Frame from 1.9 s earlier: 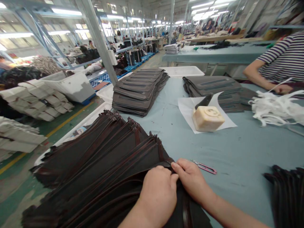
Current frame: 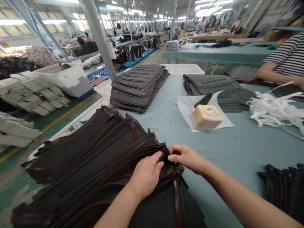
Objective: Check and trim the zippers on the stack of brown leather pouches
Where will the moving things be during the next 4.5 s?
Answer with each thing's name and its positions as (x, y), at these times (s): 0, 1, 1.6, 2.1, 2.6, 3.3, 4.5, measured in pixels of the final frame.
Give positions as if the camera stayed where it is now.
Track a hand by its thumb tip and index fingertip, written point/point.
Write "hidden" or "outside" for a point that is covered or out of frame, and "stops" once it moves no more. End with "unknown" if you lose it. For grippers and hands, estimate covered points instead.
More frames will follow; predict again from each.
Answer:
dark brown leather pouch: (112, 171) (115, 179) (115, 180) (117, 182) (116, 186) hidden hidden
dark brown leather pouch: hidden hidden hidden hidden (108, 170) (109, 171) (114, 175)
left hand: (162, 162)/(165, 153) (164, 171)/(173, 163) (168, 177)/(176, 166) (170, 179)/(176, 169) (151, 150)/(152, 148) (149, 150)/(146, 147) (165, 153)/(171, 150)
right hand: (168, 157)/(170, 158) (172, 165)/(174, 167) (169, 161)/(175, 167) (169, 156)/(174, 167) (172, 160)/(175, 170) (180, 155)/(178, 159) (163, 152)/(167, 154)

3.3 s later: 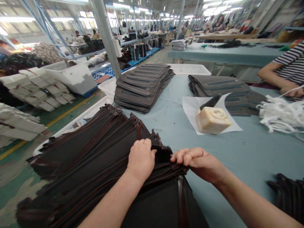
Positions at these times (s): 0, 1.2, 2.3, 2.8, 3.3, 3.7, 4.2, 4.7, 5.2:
dark brown leather pouch: (113, 172) (118, 176) (122, 185) (123, 184) (123, 182) (122, 178) hidden hidden hidden
dark brown leather pouch: hidden hidden hidden hidden hidden hidden (112, 163) (112, 164) (115, 170)
left hand: (154, 152)/(151, 149) (171, 156)/(177, 153) (177, 172)/(182, 169) (178, 173)/(184, 170) (178, 169)/(183, 169) (179, 165)/(183, 172) (153, 150)/(151, 146) (154, 148)/(152, 146) (167, 156)/(166, 160)
right hand: (189, 161)/(186, 164) (169, 155)/(172, 157) (178, 164)/(176, 168) (184, 162)/(179, 169) (181, 167)/(180, 170) (178, 158)/(184, 165) (175, 138)/(176, 147) (165, 144)/(168, 144) (169, 145)/(172, 151)

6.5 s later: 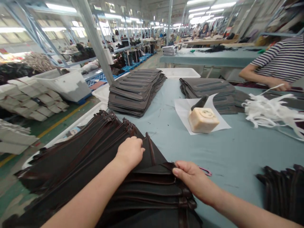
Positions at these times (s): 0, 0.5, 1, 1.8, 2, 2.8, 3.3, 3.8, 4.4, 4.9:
dark brown leather pouch: (100, 170) (97, 175) (102, 176) (108, 179) (108, 178) (99, 177) hidden hidden hidden hidden
dark brown leather pouch: hidden hidden hidden hidden hidden (84, 170) (85, 172) (77, 175) (79, 181) (77, 185)
left hand: (144, 150)/(143, 149) (140, 151)/(139, 149) (151, 152)/(157, 149) (160, 167)/(163, 165) (160, 167)/(163, 165) (123, 142)/(120, 136) (124, 143)/(123, 137) (126, 148)/(133, 144) (135, 154)/(139, 154) (136, 149)/(135, 156)
right hand: (171, 170)/(178, 180) (152, 140)/(152, 143) (157, 145)/(157, 148) (156, 142)/(162, 154) (156, 147)/(161, 157) (152, 152)/(156, 159) (138, 130)/(136, 135) (132, 139)/(133, 145) (137, 134)/(134, 134) (139, 163)/(143, 168)

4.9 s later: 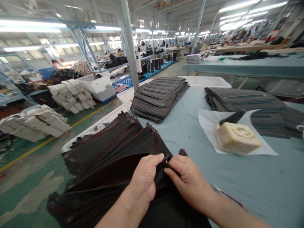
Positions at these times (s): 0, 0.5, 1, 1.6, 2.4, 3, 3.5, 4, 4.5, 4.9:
dark brown leather pouch: hidden hidden hidden (110, 161) (113, 162) (115, 162) (115, 165) (116, 170) (118, 169) (120, 170)
left hand: (166, 154)/(164, 160) (165, 152)/(168, 163) (171, 165)/(172, 171) (146, 143)/(144, 141) (154, 145)/(155, 147) (163, 146)/(166, 150) (168, 151)/(169, 160) (168, 153)/(173, 162) (172, 154)/(167, 162) (171, 154)/(171, 164)
right hand: (166, 168)/(169, 175) (169, 172)/(172, 178) (165, 163)/(170, 171) (160, 144)/(164, 154) (159, 142)/(160, 144) (160, 138)/(160, 143) (162, 142)/(162, 145) (172, 142)/(174, 152) (171, 163)/(175, 169) (175, 164)/(178, 170)

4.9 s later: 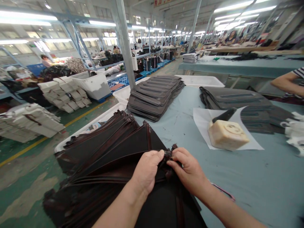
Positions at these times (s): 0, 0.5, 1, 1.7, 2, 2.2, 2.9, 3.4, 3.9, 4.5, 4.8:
pink thread snips: (223, 192) (223, 192) (223, 192) (223, 192) (223, 192) (220, 183) (166, 157) (169, 156) (194, 124) (204, 168) hidden
dark brown leather pouch: (115, 168) (114, 169) (114, 170) (112, 171) (120, 169) (124, 167) (121, 171) (122, 170) (121, 166) (117, 165) (117, 165)
left hand: (165, 150)/(165, 161) (169, 158)/(169, 165) (169, 161)/(168, 166) (166, 164)/(169, 166) (171, 163)/(171, 168) (173, 163)/(172, 169) (170, 169)/(169, 179) (171, 168)/(170, 178) (169, 164)/(167, 172) (160, 136)/(159, 147) (164, 140)/(162, 147)
right hand: (169, 161)/(172, 166) (171, 164)/(173, 168) (171, 162)/(168, 159) (171, 161)/(166, 159) (205, 168)/(205, 167) (218, 190)/(218, 187) (181, 167)/(190, 174) (181, 167)/(191, 173) (184, 128)/(185, 137) (202, 171)/(202, 172) (187, 155)/(186, 157)

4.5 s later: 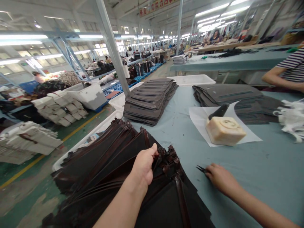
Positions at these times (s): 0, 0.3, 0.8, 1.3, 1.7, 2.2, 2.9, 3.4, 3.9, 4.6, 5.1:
dark brown leather pouch: hidden hidden hidden (113, 162) (107, 169) (111, 171) (111, 170) stops
left hand: (158, 142)/(158, 154) (162, 147)/(161, 153) (162, 154)/(162, 162) (160, 156)/(162, 162) (138, 140)/(138, 142) (149, 143)/(148, 144) (146, 137)/(147, 141) (145, 136)/(146, 140) (146, 137)/(148, 141) (144, 141)/(147, 145) (144, 138)/(148, 145)
right hand: (206, 171)/(207, 173) (188, 158)/(187, 160) (160, 152)/(160, 152) (148, 137)/(148, 135) (148, 145)/(146, 144) (150, 144)/(155, 150) (149, 144)/(153, 150) (148, 141)/(150, 143) (150, 141)/(150, 144) (150, 141)/(151, 147) (151, 142)/(151, 147)

